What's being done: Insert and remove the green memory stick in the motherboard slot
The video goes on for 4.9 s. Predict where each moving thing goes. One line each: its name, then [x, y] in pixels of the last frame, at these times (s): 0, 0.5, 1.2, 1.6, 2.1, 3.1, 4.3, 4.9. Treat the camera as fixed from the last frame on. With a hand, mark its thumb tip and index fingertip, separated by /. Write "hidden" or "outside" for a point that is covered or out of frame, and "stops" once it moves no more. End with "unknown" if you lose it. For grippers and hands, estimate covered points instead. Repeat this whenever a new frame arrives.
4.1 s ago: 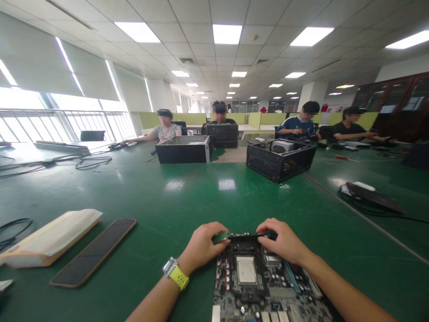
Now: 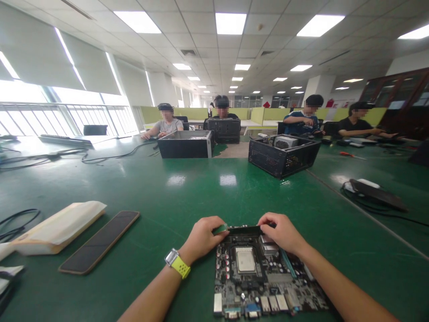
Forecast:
green memory stick: [243, 231] [242, 229] [241, 230] [205, 212] [208, 215] [213, 216] [246, 222] [245, 222]
computer motherboard: [264, 271] [264, 271] [264, 271] [265, 269] [309, 202] [299, 217] [267, 254] [266, 254]
left hand: [226, 232]/[226, 235] [227, 231]/[225, 235] [228, 229]/[227, 227] [215, 211]/[213, 215] [218, 214]/[215, 220] [222, 216]/[219, 221] [228, 227]/[232, 227] [226, 224]/[228, 226]
right hand: [263, 226]/[259, 229] [264, 226]/[260, 229] [264, 223]/[260, 224] [198, 321]/[218, 294] [284, 211]/[287, 214] [269, 228]/[272, 233] [262, 218]/[258, 218] [267, 219]/[262, 219]

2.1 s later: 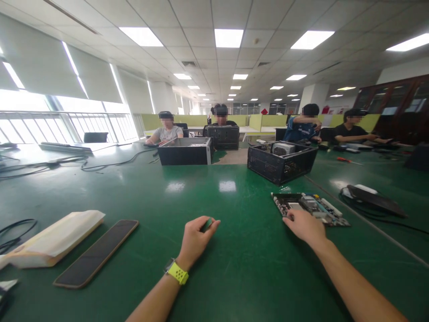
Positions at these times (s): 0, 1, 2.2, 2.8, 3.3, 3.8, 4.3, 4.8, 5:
green memory stick: [208, 224] [213, 225] [246, 230] stops
computer motherboard: [309, 209] [299, 225] [268, 264] [268, 264] [268, 264] [268, 264] [268, 264] [269, 261] [270, 261]
left hand: [218, 223]/[215, 229] [222, 225]/[220, 229] [228, 235]/[232, 236] [226, 233]/[228, 235] [226, 233]/[227, 234] [226, 232]/[227, 234] [227, 232]/[228, 234] [226, 234]/[228, 231] [227, 234]/[228, 229]
right hand: [284, 218]/[287, 221] [270, 236]/[273, 241] [263, 226]/[258, 226] [267, 227]/[262, 227] [266, 227]/[261, 228] [264, 226]/[260, 227] [260, 227]/[258, 222] [225, 305]/[231, 283] [224, 316]/[231, 292]

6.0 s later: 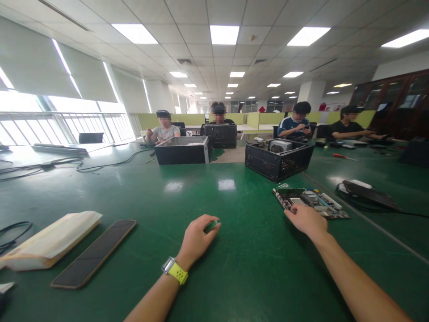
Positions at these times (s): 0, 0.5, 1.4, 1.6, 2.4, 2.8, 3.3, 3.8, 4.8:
green memory stick: [213, 224] [213, 225] [241, 225] [239, 226] [236, 233] stops
computer motherboard: [310, 203] [309, 203] [263, 263] [262, 263] [263, 271] stops
left hand: [220, 225]/[220, 223] [218, 225]/[220, 223] [228, 242]/[230, 220] [225, 234]/[226, 222] [222, 234]/[227, 236] [223, 233]/[228, 235] [223, 234]/[226, 236] stops
right hand: [286, 210]/[291, 214] [284, 210]/[289, 214] [256, 225]/[254, 219] [255, 231]/[250, 227] [256, 229]/[252, 230] [256, 229]/[252, 231] [256, 226]/[254, 232] stops

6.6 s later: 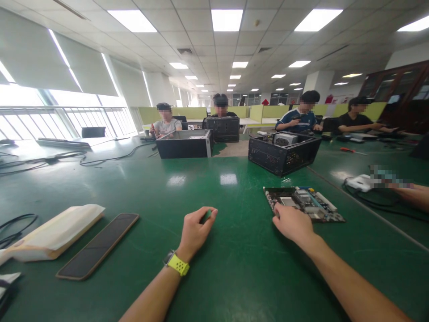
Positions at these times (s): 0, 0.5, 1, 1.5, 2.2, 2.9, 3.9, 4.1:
green memory stick: [207, 215] [250, 219] [244, 226] stops
computer motherboard: [302, 204] [273, 246] [270, 257] stops
left hand: [216, 213]/[216, 215] [228, 227]/[228, 212] [228, 234]/[231, 225] [227, 226]/[232, 225] [226, 226]/[229, 227] stops
right hand: [277, 218]/[276, 218] [253, 242]/[248, 240] [261, 226]/[258, 227] [264, 221]/[260, 222] [267, 219]/[264, 221] [263, 217]/[263, 222] [262, 212]/[264, 223] [261, 212]/[264, 223]

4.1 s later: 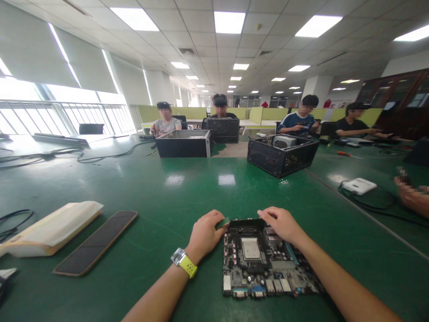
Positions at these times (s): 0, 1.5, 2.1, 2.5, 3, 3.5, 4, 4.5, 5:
green memory stick: [243, 223] [207, 209] [213, 215] [244, 220] [239, 225] stops
computer motherboard: [268, 258] [301, 215] [292, 221] [262, 249] [265, 258] stops
left hand: [227, 225]/[226, 226] [214, 209]/[209, 219] [221, 215]/[219, 216] [230, 232]/[228, 214] [227, 231]/[229, 223] [225, 226]/[227, 227] stops
right hand: [260, 212]/[262, 223] [264, 221]/[266, 225] [257, 244]/[259, 235] [259, 220]/[255, 207] [260, 225]/[256, 221] [261, 219]/[257, 220] stops

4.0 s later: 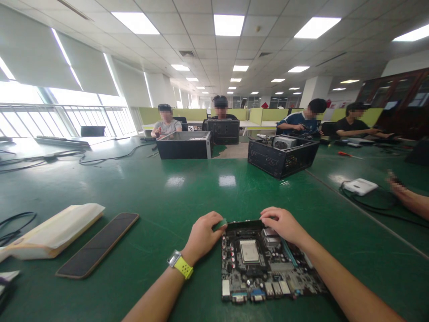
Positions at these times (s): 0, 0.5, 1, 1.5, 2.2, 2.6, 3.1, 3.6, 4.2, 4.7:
green memory stick: [241, 224] [241, 225] [242, 225] [241, 225] [203, 211] [205, 212] [211, 214] [235, 226] [237, 222] [238, 221]
computer motherboard: [267, 260] [267, 260] [267, 260] [267, 260] [268, 258] [283, 234] [300, 212] [255, 257] stops
left hand: [225, 225]/[226, 229] [226, 227]/[226, 229] [226, 227]/[225, 228] [225, 226]/[224, 229] [211, 208]/[208, 217] [213, 210]/[208, 220] [218, 214]/[217, 217] [221, 233]/[223, 219] [220, 221]/[224, 221] [220, 222]/[227, 220]
right hand: [264, 219]/[260, 222] [264, 219]/[260, 222] [265, 220]/[260, 220] [264, 220]/[261, 222] [214, 292]/[225, 278] [242, 241]/[247, 245] [265, 221]/[270, 226] [251, 226]/[246, 218] [257, 223]/[254, 224] [259, 220]/[255, 223]

